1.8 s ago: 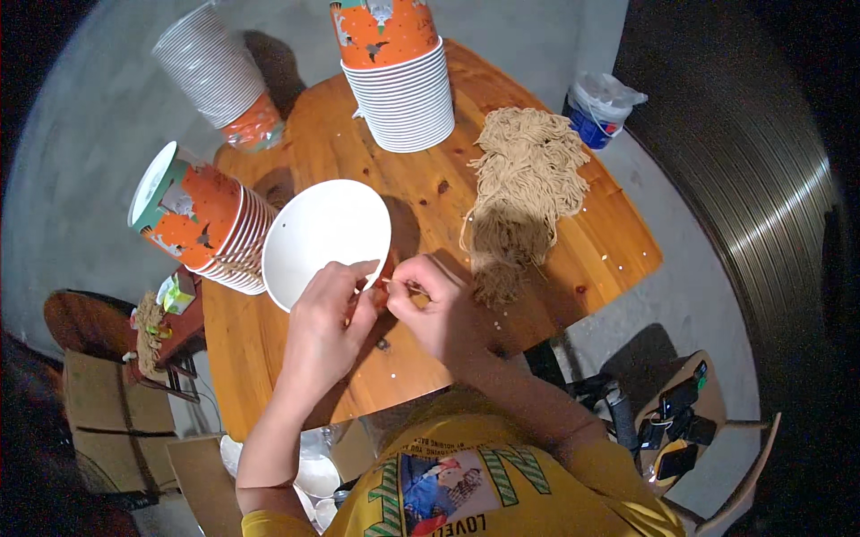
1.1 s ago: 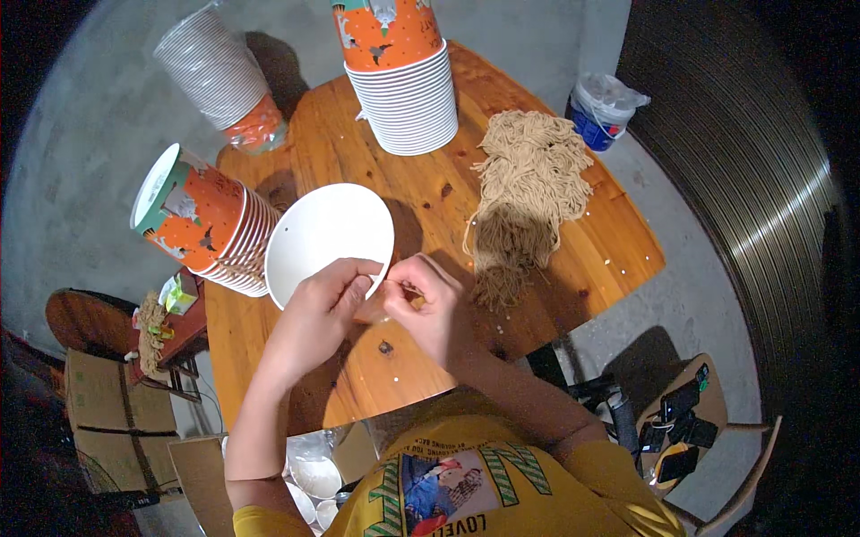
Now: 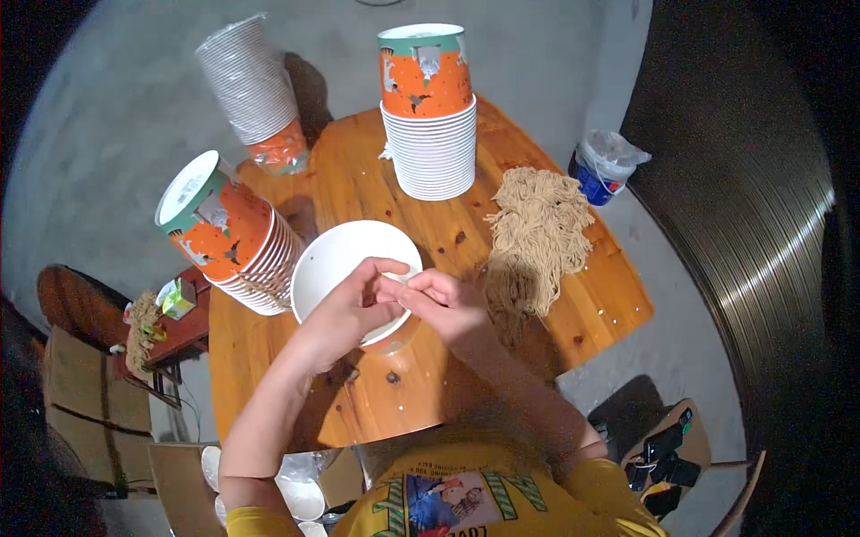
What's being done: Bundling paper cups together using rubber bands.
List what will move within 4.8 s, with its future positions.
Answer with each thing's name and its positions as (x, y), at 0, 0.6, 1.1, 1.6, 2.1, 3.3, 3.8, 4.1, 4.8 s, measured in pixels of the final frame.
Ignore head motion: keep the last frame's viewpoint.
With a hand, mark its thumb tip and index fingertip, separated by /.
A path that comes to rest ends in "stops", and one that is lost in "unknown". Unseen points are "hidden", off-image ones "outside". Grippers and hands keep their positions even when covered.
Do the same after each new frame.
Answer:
piece of tan twine: (395, 290) (398, 323) (410, 305) (428, 308) (409, 323) (425, 308) (425, 316) (424, 318) (428, 308)
left hand: (399, 308)/(405, 275) (393, 290)/(393, 288) (414, 304)/(418, 304) (421, 304)/(427, 304) (420, 306)/(425, 304) (411, 317)/(413, 303) (406, 310)/(400, 307) (406, 308)/(401, 306) (416, 312)/(409, 292)
right hand: (401, 291)/(396, 291) (396, 336)/(400, 327) (408, 257)/(402, 261) (440, 315)/(442, 305) (413, 327)/(418, 323) (424, 316)/(429, 313) (422, 319)/(429, 314) (420, 322)/(429, 316) (429, 311)/(435, 297)

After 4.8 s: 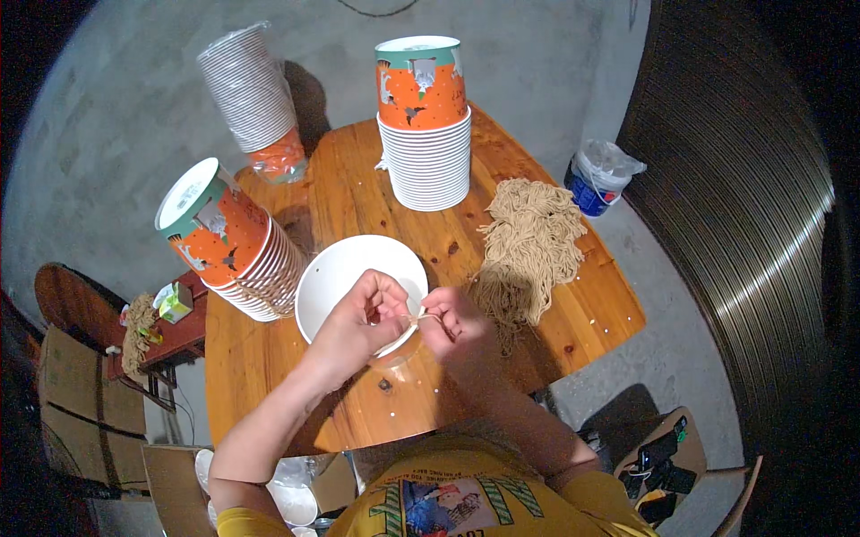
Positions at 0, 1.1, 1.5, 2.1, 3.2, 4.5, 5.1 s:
piece of tan twine: (421, 317) (411, 317) (415, 317) (415, 326) (410, 340) (405, 331) (402, 366)
left hand: (409, 320)/(402, 301) (407, 322)/(399, 300) (412, 326)/(409, 300) (407, 320)/(404, 316) (404, 318)/(399, 313) (392, 313)/(395, 305) (396, 358)/(413, 361)
right hand: (421, 320)/(427, 306) (426, 325)/(423, 318) (421, 323)/(425, 317) (428, 323)/(427, 327) (414, 355)/(416, 362) (404, 354)/(412, 357) (396, 414)/(398, 409)

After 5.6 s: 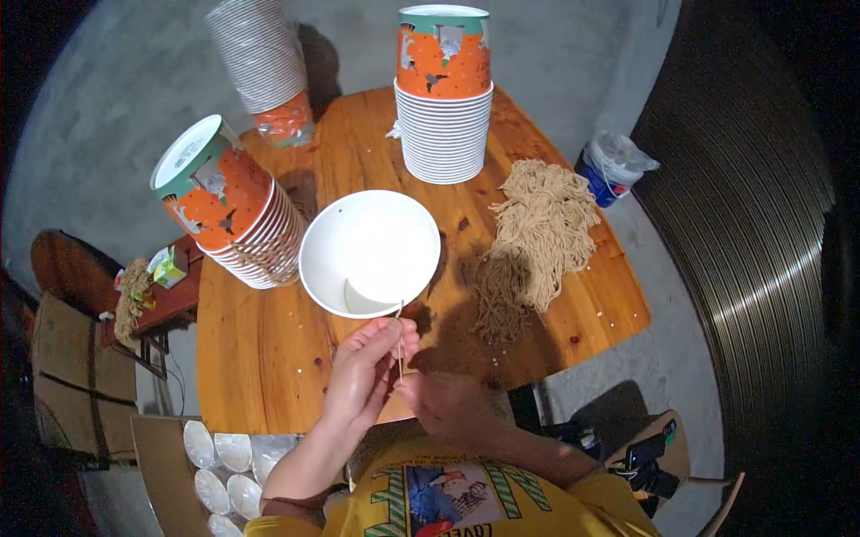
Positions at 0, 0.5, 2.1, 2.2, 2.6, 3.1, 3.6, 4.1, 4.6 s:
orange paper bucket with white inside: (370, 255) (370, 255) (403, 239) (399, 238) (378, 275) (361, 280) stops
piece of tan twine: (400, 346) (404, 347) (419, 370) (427, 361) (435, 246) (415, 258) (450, 276) (442, 275) (432, 261)
left hand: (391, 321)/(407, 325) (395, 339)/(406, 334) (444, 322)/(458, 296) (430, 305)/(437, 275) (327, 277)/(314, 287) (401, 377)/(382, 354) (427, 367)/(425, 359) (419, 355)/(413, 334) (394, 337)/(392, 312)
right hand: (404, 394)/(408, 391) (405, 397)/(407, 391) (399, 478)/(387, 477) (406, 458)/(397, 461) (502, 248)/(480, 266) (467, 263)/(471, 281) (471, 292)/(464, 290) (426, 362)/(422, 348) (431, 329)/(441, 326)

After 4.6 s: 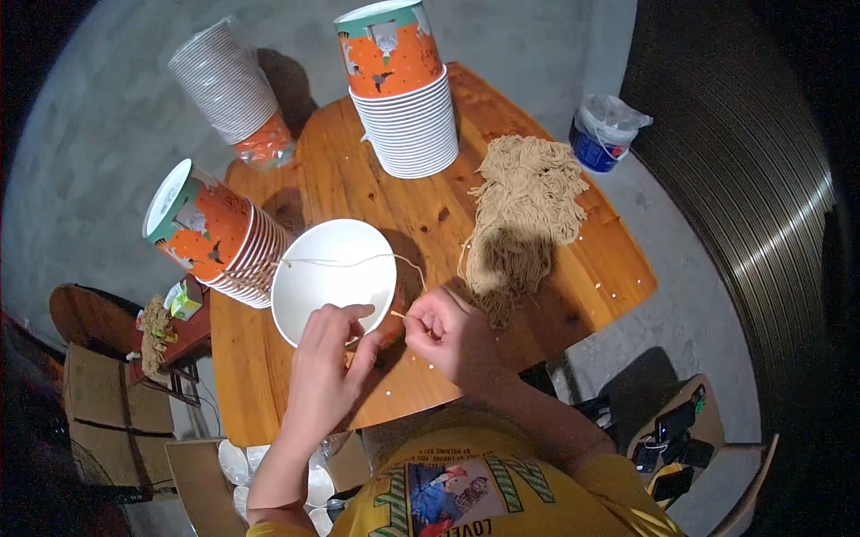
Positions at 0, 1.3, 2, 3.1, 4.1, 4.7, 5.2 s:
piece of tan twine: (402, 259) (400, 252) (388, 248) (387, 275) (406, 283) (406, 293) (407, 291)
left hand: (371, 339)/(365, 315) (380, 308)/(374, 311) (378, 291)/(377, 283) (404, 302)/(410, 303) (397, 296)/(404, 289) (397, 300)/(394, 281) (401, 312)/(400, 303)
right hand: (412, 327)/(421, 322) (400, 321)/(408, 315) (390, 296)/(394, 295) (401, 268)/(399, 258) (412, 319)/(402, 308) (406, 306)/(412, 297) (415, 303)/(423, 295)

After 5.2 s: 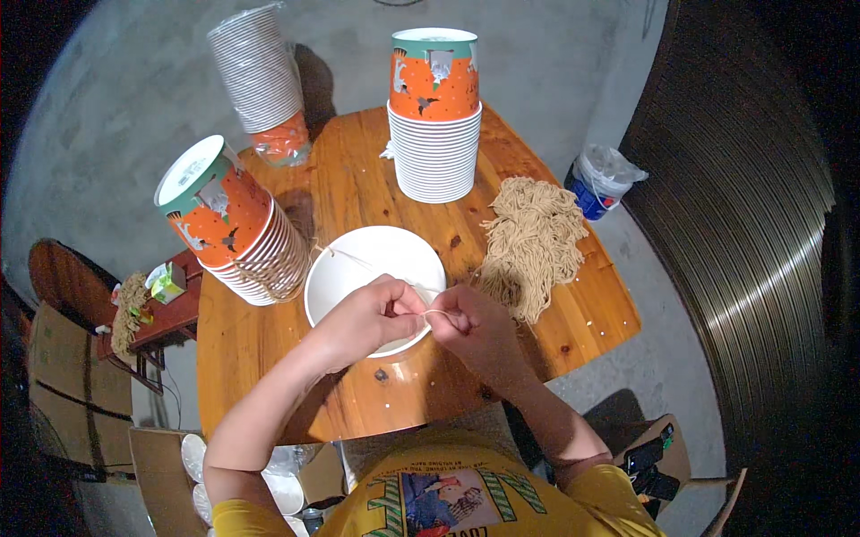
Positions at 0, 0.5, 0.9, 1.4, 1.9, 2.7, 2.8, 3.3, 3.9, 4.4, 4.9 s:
left hand: (419, 327)/(418, 318) (421, 323)/(413, 314) (419, 321)/(413, 314) (417, 323)/(410, 316) (423, 324)/(417, 313) (428, 319)/(418, 297) stops

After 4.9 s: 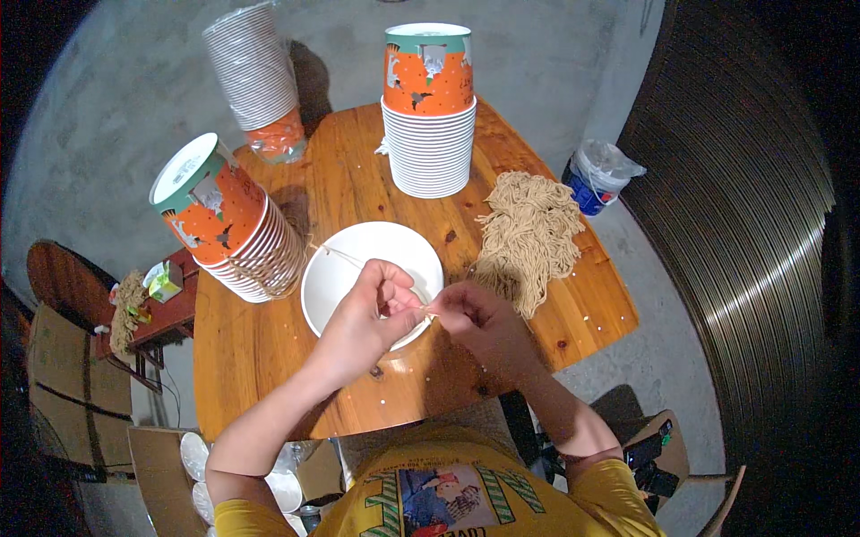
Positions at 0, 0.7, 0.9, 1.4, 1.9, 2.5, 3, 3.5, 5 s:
piece of tan twine: (425, 303) (421, 301) (421, 300) (424, 304) (423, 303) (426, 307) (423, 307) (430, 312) (424, 323)
left hand: (423, 310)/(407, 288) (421, 310)/(406, 289) (420, 311)/(404, 292) (420, 311)/(406, 290) (421, 310)/(406, 290) (423, 312)/(408, 293) (423, 312)/(408, 294) (427, 322)/(421, 299) (414, 306)/(409, 303)
right hand: (440, 312)/(439, 306) (437, 319)/(442, 307) (436, 319)/(441, 308) (434, 316)/(439, 309) (436, 319)/(442, 308) (443, 321)/(441, 306) (437, 324)/(441, 311) (440, 317)/(447, 311) (432, 342)/(435, 345)

